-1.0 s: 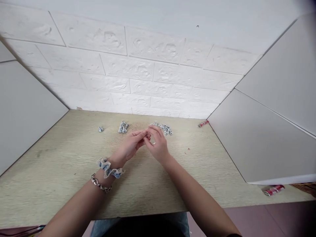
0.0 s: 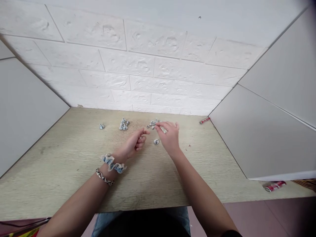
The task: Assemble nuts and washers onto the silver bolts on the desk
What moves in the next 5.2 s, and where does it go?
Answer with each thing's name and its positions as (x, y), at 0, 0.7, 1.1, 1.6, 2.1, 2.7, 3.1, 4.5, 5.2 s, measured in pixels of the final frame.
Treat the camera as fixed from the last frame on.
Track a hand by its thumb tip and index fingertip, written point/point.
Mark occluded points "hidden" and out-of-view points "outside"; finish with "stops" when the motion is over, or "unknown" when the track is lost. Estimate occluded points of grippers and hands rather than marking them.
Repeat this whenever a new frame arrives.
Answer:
silver hex nut: hidden hidden hidden (166, 135) (158, 127) (146, 134) hidden hidden hidden
thin silver washer: (154, 127) (145, 133) (145, 132) (145, 133) (145, 134) hidden hidden hidden hidden
left hand: (145, 130)/(147, 135) (145, 132)/(146, 137) (145, 132)/(146, 138) (145, 133)/(147, 138) (146, 133)/(147, 138) (148, 134)/(144, 141) (147, 133)/(143, 142) (142, 128)/(148, 132) (145, 128)/(149, 135)
right hand: (156, 126)/(155, 127) (167, 132)/(165, 132) (167, 134)/(166, 134) (167, 137)/(167, 136) (159, 128)/(158, 129) (147, 137)/(145, 135) (145, 139)/(146, 133) (147, 137)/(146, 137) (150, 134)/(149, 131)

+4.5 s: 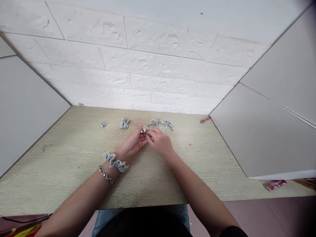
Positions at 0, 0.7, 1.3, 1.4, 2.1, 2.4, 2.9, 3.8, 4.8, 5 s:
left hand: (143, 127)/(148, 131) (146, 127)/(149, 134) (146, 127)/(148, 142) (146, 127)/(148, 141) (147, 127)/(146, 137) (147, 128)/(148, 135) (148, 127)/(147, 131) (149, 128)/(147, 134) (150, 129)/(150, 133) (150, 130)/(149, 135)
right hand: (148, 136)/(147, 136) (151, 132)/(149, 130) (149, 135)/(146, 132) (149, 135)/(146, 132) (151, 132)/(148, 130) (151, 132)/(148, 129) (149, 133)/(146, 131) (150, 133)/(147, 131) (151, 130)/(152, 141) (149, 131)/(151, 142)

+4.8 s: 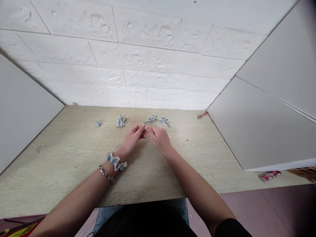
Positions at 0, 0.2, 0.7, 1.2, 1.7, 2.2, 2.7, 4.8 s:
right hand: (146, 127)/(149, 138) (145, 129)/(148, 139) (145, 132)/(141, 128) (145, 132)/(148, 134) (145, 131)/(148, 133) (144, 131)/(149, 135) (143, 132)/(143, 130) (144, 132)/(142, 131)

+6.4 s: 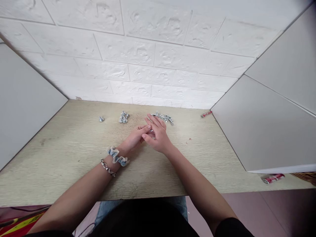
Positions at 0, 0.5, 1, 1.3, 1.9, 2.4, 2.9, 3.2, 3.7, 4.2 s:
silver bolt: (151, 130) (143, 123) (142, 122) (142, 122) (147, 125) (151, 128) (146, 123) (149, 126) (144, 124) (149, 128)
right hand: (143, 135)/(143, 119) (151, 127)/(151, 133) (145, 132)/(143, 124) (150, 127)/(151, 133) (147, 129)/(145, 126) (148, 130)/(145, 123) (149, 129)/(145, 127) (149, 129)/(146, 122) (149, 129)/(146, 127) (145, 132)/(144, 124)

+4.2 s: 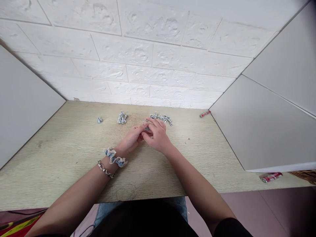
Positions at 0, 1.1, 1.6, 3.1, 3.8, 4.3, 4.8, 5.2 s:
left hand: (149, 123)/(153, 127) (151, 128)/(150, 123) (150, 133)/(151, 124) (151, 127)/(147, 136) (144, 120)/(142, 131) (150, 126)/(141, 136) (151, 125)/(148, 134) (145, 121)/(148, 134)
right hand: (144, 133)/(142, 125) (152, 127)/(146, 124) (151, 124)/(146, 127) (147, 128)/(143, 119) (149, 126)/(145, 125) (146, 128)/(143, 129) (147, 127)/(146, 129) (146, 128)/(146, 128)

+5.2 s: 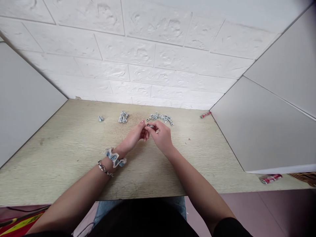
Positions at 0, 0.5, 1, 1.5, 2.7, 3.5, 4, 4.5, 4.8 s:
silver bolt: (150, 126) (147, 127) (165, 120) (180, 115) hidden (184, 125) stops
silver bolt: hidden hidden hidden (161, 129) (161, 129) (162, 127) (153, 129) (152, 127) (149, 125)
left hand: (146, 121)/(149, 134) (146, 122)/(146, 133) (147, 126)/(145, 136) (151, 131)/(146, 139) (154, 135)/(150, 142) (152, 134)/(150, 139) (154, 132)/(155, 129) (153, 132)/(153, 128) (153, 128)/(148, 129)
right hand: (148, 127)/(147, 127) (145, 129)/(146, 129) (146, 125)/(148, 130) (177, 114)/(176, 114) (170, 118)/(171, 121) (165, 127)/(161, 128) (154, 128)/(156, 127) (161, 122)/(159, 124) (161, 123)/(158, 122)

